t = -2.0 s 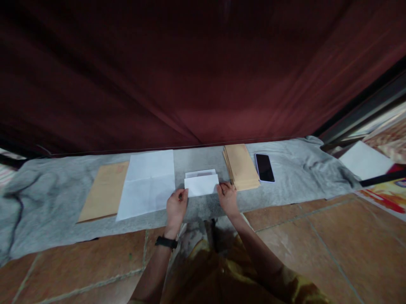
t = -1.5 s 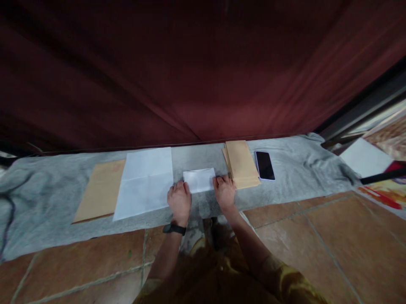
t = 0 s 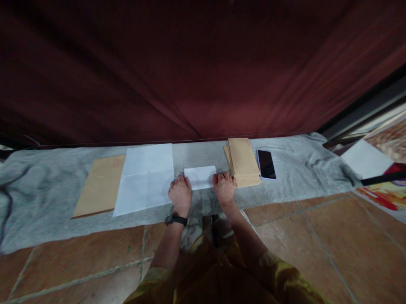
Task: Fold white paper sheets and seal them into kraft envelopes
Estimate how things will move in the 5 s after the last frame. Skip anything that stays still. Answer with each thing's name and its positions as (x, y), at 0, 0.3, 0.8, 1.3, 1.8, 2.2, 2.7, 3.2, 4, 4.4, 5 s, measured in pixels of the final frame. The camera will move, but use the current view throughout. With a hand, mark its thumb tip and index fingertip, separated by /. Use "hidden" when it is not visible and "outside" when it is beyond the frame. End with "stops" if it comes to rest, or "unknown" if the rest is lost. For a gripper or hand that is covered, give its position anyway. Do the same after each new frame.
left hand: (186, 180)/(183, 182) (185, 179)/(183, 181) (185, 179)/(181, 181) (185, 179)/(181, 180) (186, 180)/(184, 181) (205, 191)/(203, 181) (202, 201)/(190, 188) (206, 196)/(203, 182) (204, 198)/(201, 183) (197, 188)/(193, 176) (197, 181)/(189, 171)
right hand: (216, 176)/(218, 180) (216, 176)/(218, 180) (217, 176)/(219, 178) (214, 181)/(209, 174) (204, 183)/(209, 175) (206, 183)/(210, 175) (204, 183)/(210, 175) (207, 182)/(209, 174) (200, 182)/(200, 174) (202, 185)/(203, 173) (203, 184)/(203, 173)

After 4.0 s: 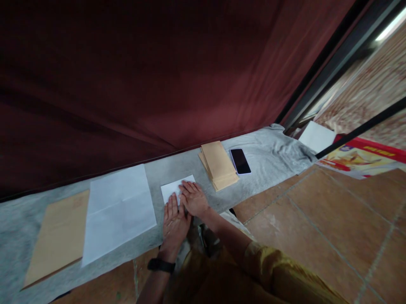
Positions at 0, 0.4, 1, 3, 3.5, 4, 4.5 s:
folded white paper sheet: (177, 190) (177, 189) (179, 189) (178, 191) (174, 182) (173, 188) (178, 192)
left hand: (187, 212)/(181, 197) (177, 204)/(171, 193) (177, 196)/(167, 188) (192, 199)/(183, 189) (171, 184)/(175, 187) (167, 193)/(170, 197) (177, 206)/(168, 197)
right hand: (180, 197)/(179, 188) (183, 200)/(182, 187) (184, 198)/(181, 187) (196, 183)/(195, 182) (194, 181)/(192, 179) (192, 189)/(194, 185) (198, 193)/(194, 187)

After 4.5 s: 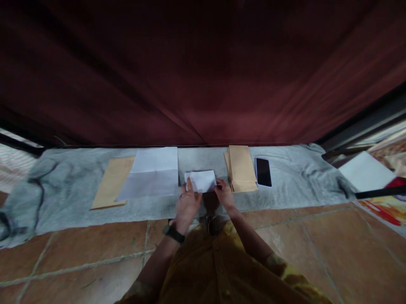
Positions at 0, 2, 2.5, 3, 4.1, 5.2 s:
kraft envelope with red print: (113, 182) hidden hidden hidden (126, 186) (126, 186)
right hand: (216, 187)/(214, 181) (217, 189)/(216, 184) (217, 190)/(216, 185) (215, 187)/(215, 183) (202, 186)/(200, 178) (206, 188)/(213, 176)

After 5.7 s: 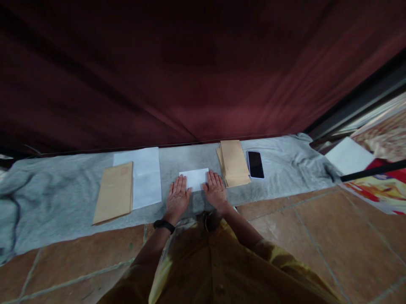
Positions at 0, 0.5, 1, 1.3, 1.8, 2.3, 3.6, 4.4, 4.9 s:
folded white paper sheet: (194, 180) (195, 180) (194, 179) (195, 179) (198, 172) hidden (199, 179) (198, 172) (201, 183)
left hand: (190, 190)/(185, 178) (186, 191)/(185, 178) (203, 201)/(204, 189) (203, 202)/(205, 190) (193, 201)/(194, 189) (202, 204)/(202, 191) (201, 204)/(202, 193) (188, 186)/(190, 181) (184, 202)/(191, 187)
right hand: (204, 185)/(207, 173) (210, 185)/(209, 174) (201, 176)/(199, 168) (202, 174)/(200, 169) (208, 173)/(207, 174) unknown

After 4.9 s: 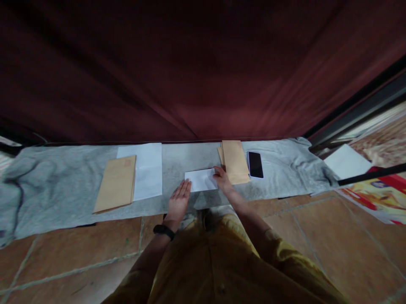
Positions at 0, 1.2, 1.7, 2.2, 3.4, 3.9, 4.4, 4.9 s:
kraft envelope with red print: (116, 183) (116, 184) (114, 186) (87, 191) (155, 188) stops
left hand: (184, 196)/(192, 183) (117, 192)/(88, 194) (110, 199)/(95, 200) (94, 205)/(92, 204) (171, 207)/(169, 202) (175, 203)/(175, 175) (176, 203)/(173, 177) (198, 204)/(197, 188)

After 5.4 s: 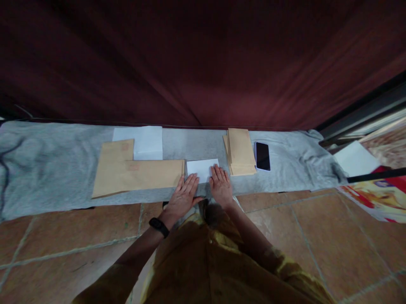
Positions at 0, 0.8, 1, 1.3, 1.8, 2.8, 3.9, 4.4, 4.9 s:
right hand: (211, 179)/(211, 168) (200, 177)/(195, 171) (194, 175)/(189, 170) (189, 175)/(185, 170) (202, 176)/(198, 169) (217, 190)/(216, 179) (211, 186)/(208, 175) (208, 173)/(205, 166) (208, 165)/(206, 159)

